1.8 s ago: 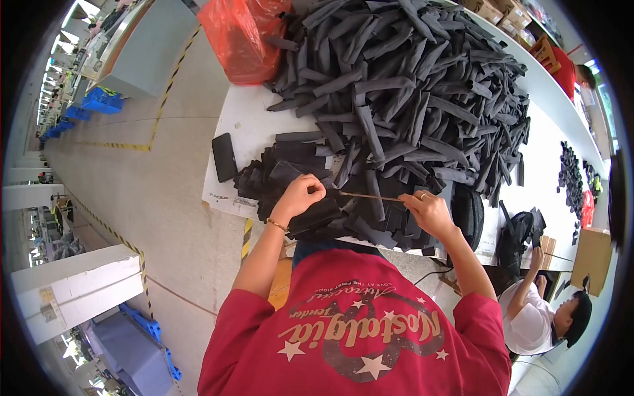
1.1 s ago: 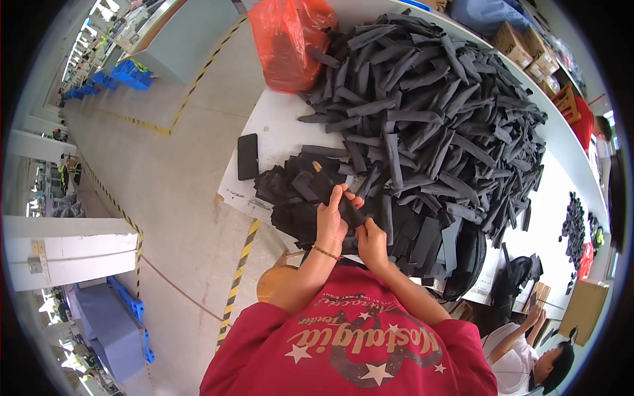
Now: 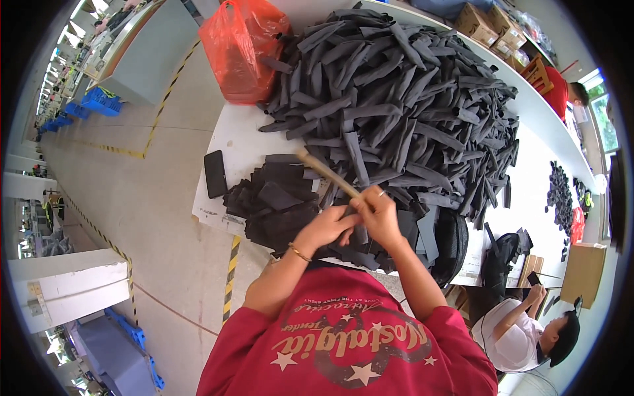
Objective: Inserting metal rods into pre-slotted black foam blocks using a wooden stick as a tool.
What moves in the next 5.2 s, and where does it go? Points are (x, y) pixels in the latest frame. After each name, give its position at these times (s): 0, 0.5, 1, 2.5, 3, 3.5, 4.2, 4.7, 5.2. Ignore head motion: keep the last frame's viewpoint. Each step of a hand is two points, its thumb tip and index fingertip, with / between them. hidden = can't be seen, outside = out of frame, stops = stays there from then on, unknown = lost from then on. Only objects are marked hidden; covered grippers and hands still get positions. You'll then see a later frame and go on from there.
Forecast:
wooden stick: (333, 177) (487, 40) (357, 215) (315, 212) (316, 210) (366, 228) (402, 143) (517, 44) (353, 217)
dark gray fabric sleeve: (351, 210) (445, 60) hidden hidden hidden hidden hidden hidden hidden
dark gray fabric sleeve: hidden hidden (306, 214) (313, 211) (311, 205) (274, 195) (369, 205) (477, 55) hidden
left hand: (361, 218)/(359, 226) (333, 228)/(328, 225) (305, 222)/(303, 220) (296, 188)/(305, 193) (300, 184)/(305, 191) (241, 163)/(251, 171) (366, 222)/(368, 229) (316, 226)/(312, 219) (302, 221)/(300, 217)
right hand: (355, 202)/(360, 202) (473, 64)/(477, 72) (384, 223)/(382, 215) (334, 238)/(334, 233) (333, 238)/(335, 239) (366, 263)/(372, 252) (382, 180)/(379, 183) (497, 51)/(495, 57) (388, 225)/(381, 215)

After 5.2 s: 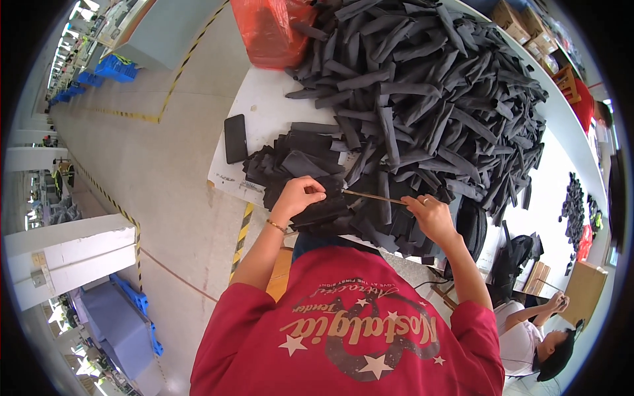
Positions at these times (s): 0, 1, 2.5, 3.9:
wooden stick: (377, 197) (331, 207) (352, 243) (459, 88)
dark gray fabric sleeve: (327, 191) (311, 187) (306, 191) hidden
left hand: (324, 197)/(322, 192) (294, 163)/(304, 162) (276, 153)/(288, 160) (335, 212)/(330, 210)
right hand: (412, 209)/(407, 198) (352, 230)/(353, 231) (377, 274)/(381, 269) (456, 128)/(455, 120)

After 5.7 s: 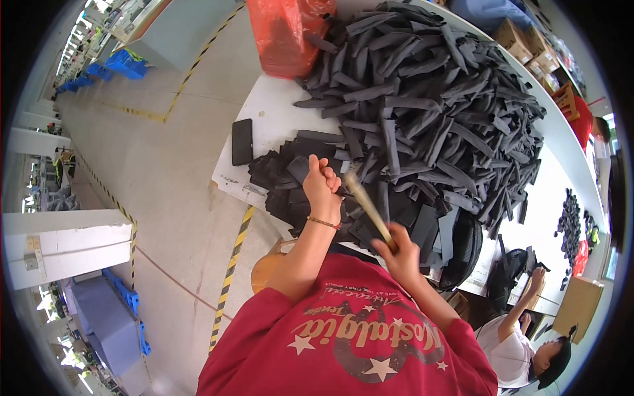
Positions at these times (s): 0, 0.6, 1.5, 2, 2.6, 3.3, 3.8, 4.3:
wooden stick: (371, 211) (446, 126) (377, 213) (352, 201) (336, 210) (374, 170) (534, 83) (537, 114)
dark gray fabric sleeve: (335, 189) (400, 192) hidden hidden hidden hidden hidden hidden
dark gray fabric sleeve: hidden hidden (331, 205) (355, 203) (325, 196) (367, 200) (477, 96) (476, 118)
left hand: (311, 156)/(324, 162) (386, 213)/(382, 231) (329, 206)/(328, 205) (358, 201)/(350, 186) (311, 166)/(320, 172) (373, 190)/(372, 197) (337, 214)/(332, 212) (338, 220)/(334, 217)
right hand: (380, 241)/(385, 237) (421, 154)/(421, 165) (409, 225)/(406, 218) (366, 215)/(362, 206) (354, 235)/(356, 234) (377, 191)/(380, 194) (506, 90)/(506, 91) (510, 117)/(503, 118)

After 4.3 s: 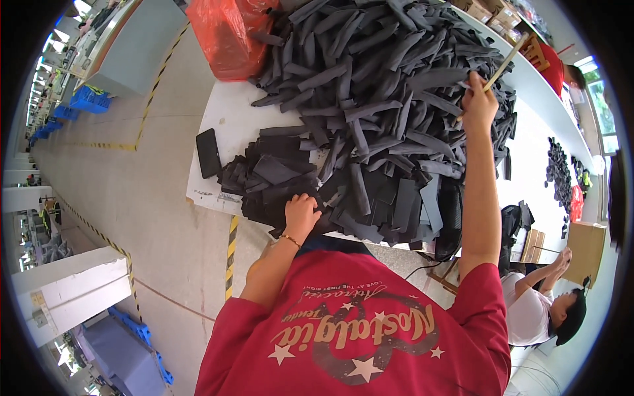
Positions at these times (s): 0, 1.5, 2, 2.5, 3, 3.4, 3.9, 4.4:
wooden stick: (504, 64) (329, 185) (303, 189) (343, 231) (340, 139) (402, 61) (456, 13) (352, 191)
dark gray fabric sleeve: (438, 78) (431, 43) hidden hidden hidden hidden hidden hidden
dark gray fabric sleeve: (297, 189) (332, 185) (310, 189) (290, 189) (332, 181) (363, 139) (426, 43) hidden
left hand: (319, 210)/(314, 207) (326, 177)/(313, 164) (281, 167)/(289, 170) (244, 164)/(261, 169) (304, 159)/(315, 160) (355, 165)/(362, 177) (317, 214)/(311, 211) (309, 220)/(304, 217)
right hand: (475, 72)/(469, 74) (351, 197)/(344, 190) (331, 215)/(331, 212) (374, 256)/(377, 250) (337, 176)/(338, 175) (371, 102)/(373, 105) (453, 41)/(459, 44) (384, 196)/(383, 190)

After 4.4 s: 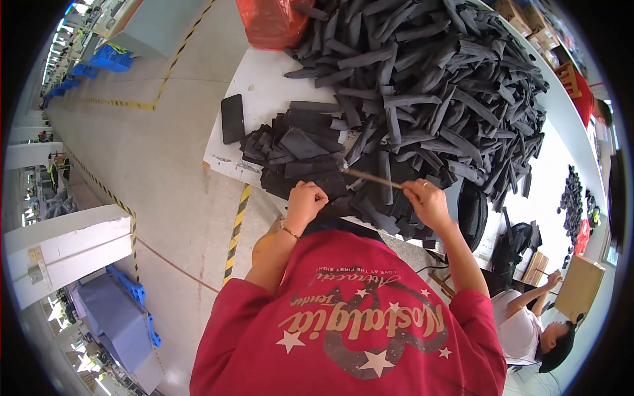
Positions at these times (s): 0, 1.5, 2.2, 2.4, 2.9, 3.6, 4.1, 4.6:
wooden stick: (376, 179) (319, 157) (361, 190) (355, 192) (362, 163) (546, 47) (420, 108) (387, 184)
dark gray fabric sleeve: (323, 188) (330, 172) (340, 165) (336, 163) (349, 174) (488, 40) hidden hidden
left hand: (327, 202)/(322, 198) (323, 155)/(330, 154) (316, 135)/(333, 137) (329, 137)/(340, 146) (321, 138)/(332, 144) (355, 198)/(351, 206) (346, 208)/(341, 201) (336, 200)/(329, 193)
right hand: (408, 191)/(407, 184) (348, 191)/(348, 182) (387, 224)/(389, 224) (380, 222)/(382, 224) (362, 185)/(368, 181) (499, 30)/(487, 33) (442, 142)/(439, 136) (422, 196)/(419, 189)

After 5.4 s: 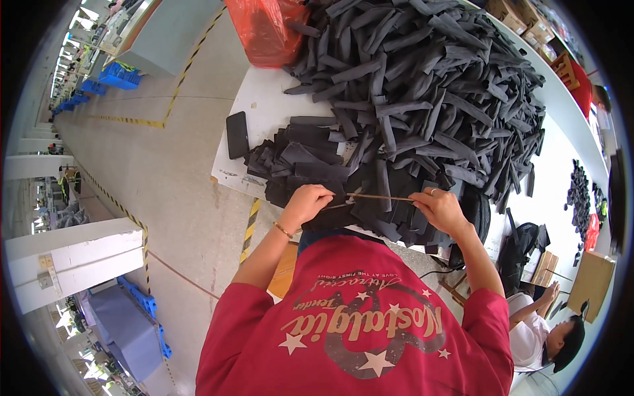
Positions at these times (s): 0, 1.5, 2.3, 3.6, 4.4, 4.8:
wooden stick: (383, 197) (358, 204) (365, 146) (356, 140) (360, 99) outside
dark gray fabric sleeve: (335, 199) (335, 177) (343, 184) (334, 179) (352, 167) (411, 22)
left hand: (331, 199)/(331, 196) (308, 146)/(325, 150) (314, 157)/(325, 161) (303, 162)/(312, 166) (346, 181)/(351, 192) (334, 184)/(330, 181)
right hand: (418, 204)/(415, 198) (381, 232)/(383, 232) (352, 188)/(356, 181) (342, 180)/(342, 175) (343, 146)/(353, 150) (434, 27)/(441, 31)

